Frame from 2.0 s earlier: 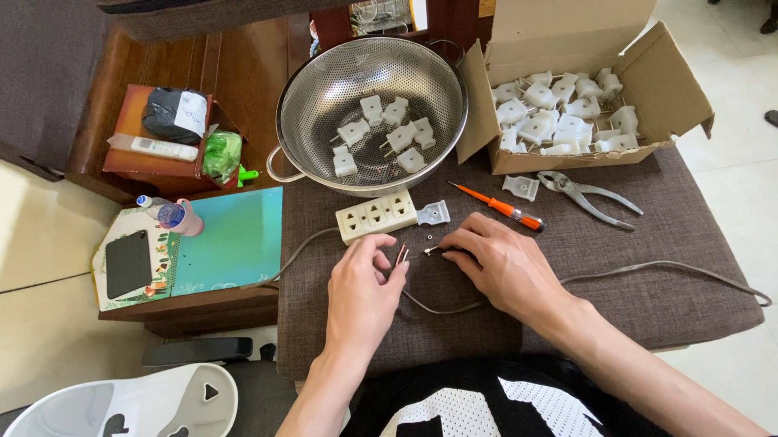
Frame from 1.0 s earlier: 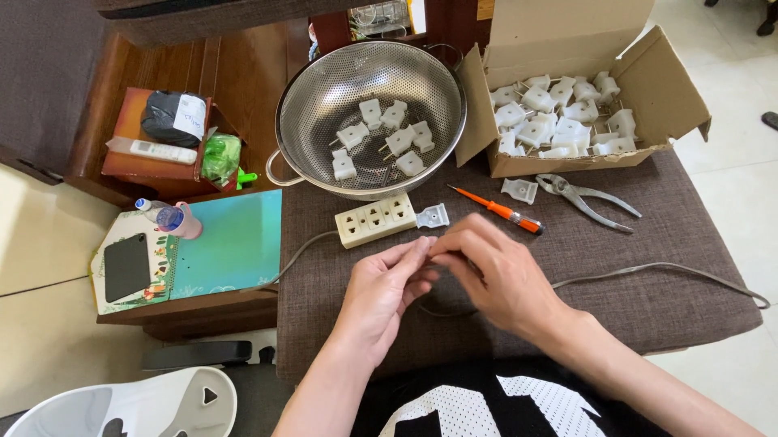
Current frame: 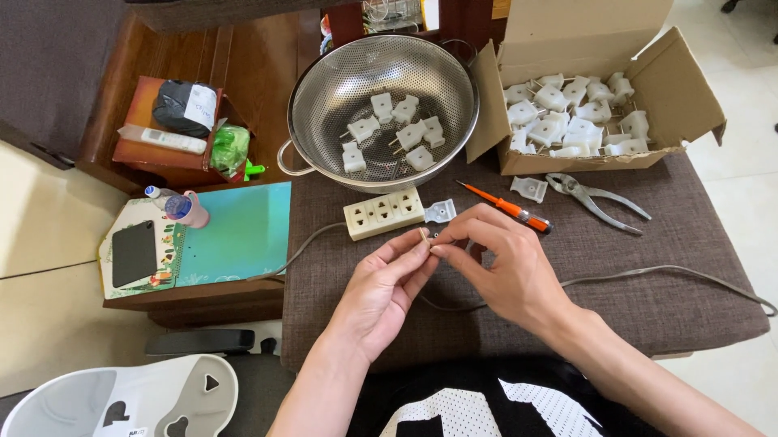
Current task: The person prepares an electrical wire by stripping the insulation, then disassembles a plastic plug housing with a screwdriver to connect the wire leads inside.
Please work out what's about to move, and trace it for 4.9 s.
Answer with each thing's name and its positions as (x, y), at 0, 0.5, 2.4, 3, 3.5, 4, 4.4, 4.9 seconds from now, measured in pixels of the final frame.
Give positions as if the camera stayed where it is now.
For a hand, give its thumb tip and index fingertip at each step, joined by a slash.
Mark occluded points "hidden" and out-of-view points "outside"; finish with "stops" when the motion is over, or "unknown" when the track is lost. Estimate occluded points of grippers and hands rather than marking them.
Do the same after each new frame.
grey electrical cable with stripped leads: (591, 279) (591, 279) (591, 279) (591, 279) (591, 279) (591, 279) (592, 279) (639, 265)
small brass plug pin: (424, 235) (390, 229) (383, 243) (385, 242) (380, 226) (380, 208) (369, 217) (370, 199)
left hand: (424, 247)/(424, 228) (395, 239)/(394, 218) (389, 252)/(387, 232) (391, 251)/(390, 231) (388, 236)/(386, 217) (388, 216)/(382, 201) (379, 223)/(372, 209) (377, 208)/(363, 195)
right hand: (440, 246)/(438, 245) (426, 290)/(430, 275) outside outside (483, 327)/(472, 343) (426, 280)/(434, 274) (400, 288)/(412, 280) (502, 185)/(486, 183)

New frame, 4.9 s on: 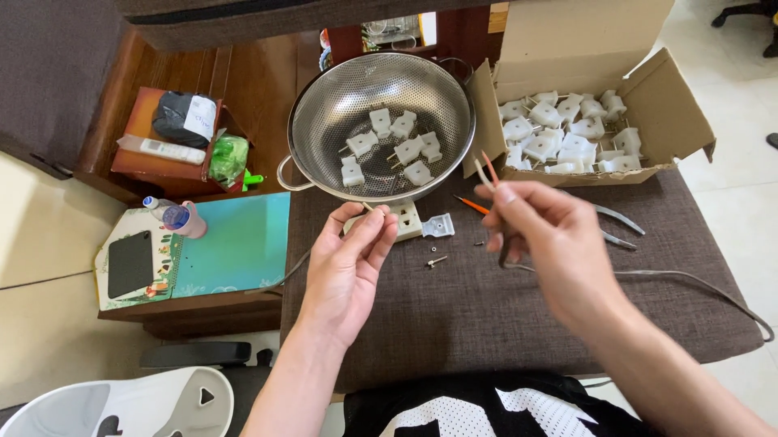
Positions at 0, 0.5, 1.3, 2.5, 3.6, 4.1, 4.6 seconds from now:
grey electrical cable with stripped leads: (632, 273) (631, 262) (622, 263) (612, 261) (613, 261) (610, 258) (605, 258)
small brass plug pin: (370, 208) (410, 180) (439, 179) (439, 188) (442, 196) (429, 193) (433, 197)
left hand: (376, 217)/(362, 204) (416, 188)/(412, 176) (436, 183)/(434, 170) (448, 199)/(441, 179) (453, 208)/(449, 189) (436, 205)/(434, 181) (437, 211)/(449, 205)
right hand: (499, 194)/(483, 193) (492, 194)/(479, 204) (473, 200)/(468, 229) (463, 206)/(458, 233) (465, 206)/(465, 236) (459, 219)/(461, 215) (445, 236)/(458, 236)

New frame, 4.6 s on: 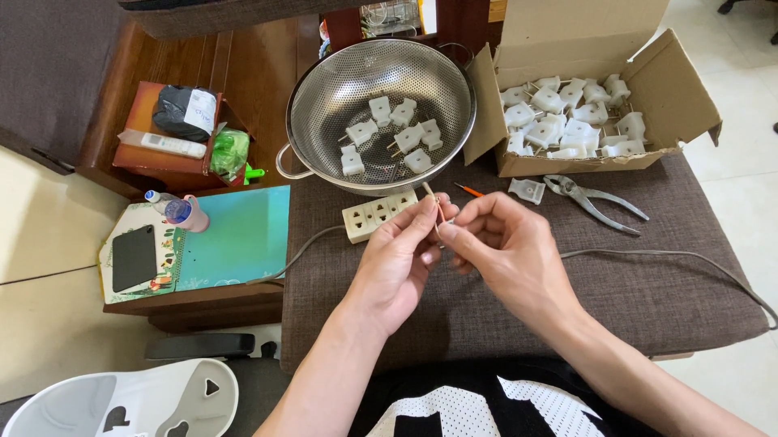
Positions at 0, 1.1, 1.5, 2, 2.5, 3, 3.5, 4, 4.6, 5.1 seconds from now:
grey electrical cable with stripped leads: (596, 251) (612, 253) (606, 254) (611, 252) (620, 253) (623, 255) (625, 254) (629, 254) stops
small brass plug pin: (429, 191) (409, 225) (414, 230) stops
orange screwdriver: (474, 192) (505, 213) (484, 236) stops
left hand: (433, 205)/(446, 198) (409, 235)/(420, 234) (411, 236)/(422, 237) (411, 236)/(423, 238) (417, 241)/(426, 242) stops
right hand: (441, 230)/(455, 230) (515, 230)/(521, 219) (499, 229)/(489, 226) (507, 222)/(496, 222) (502, 224)/(502, 226) (495, 225)/(502, 234) (494, 235)/(497, 230) (499, 223)/(506, 232) (496, 235)/(497, 233) (494, 223)/(512, 246)

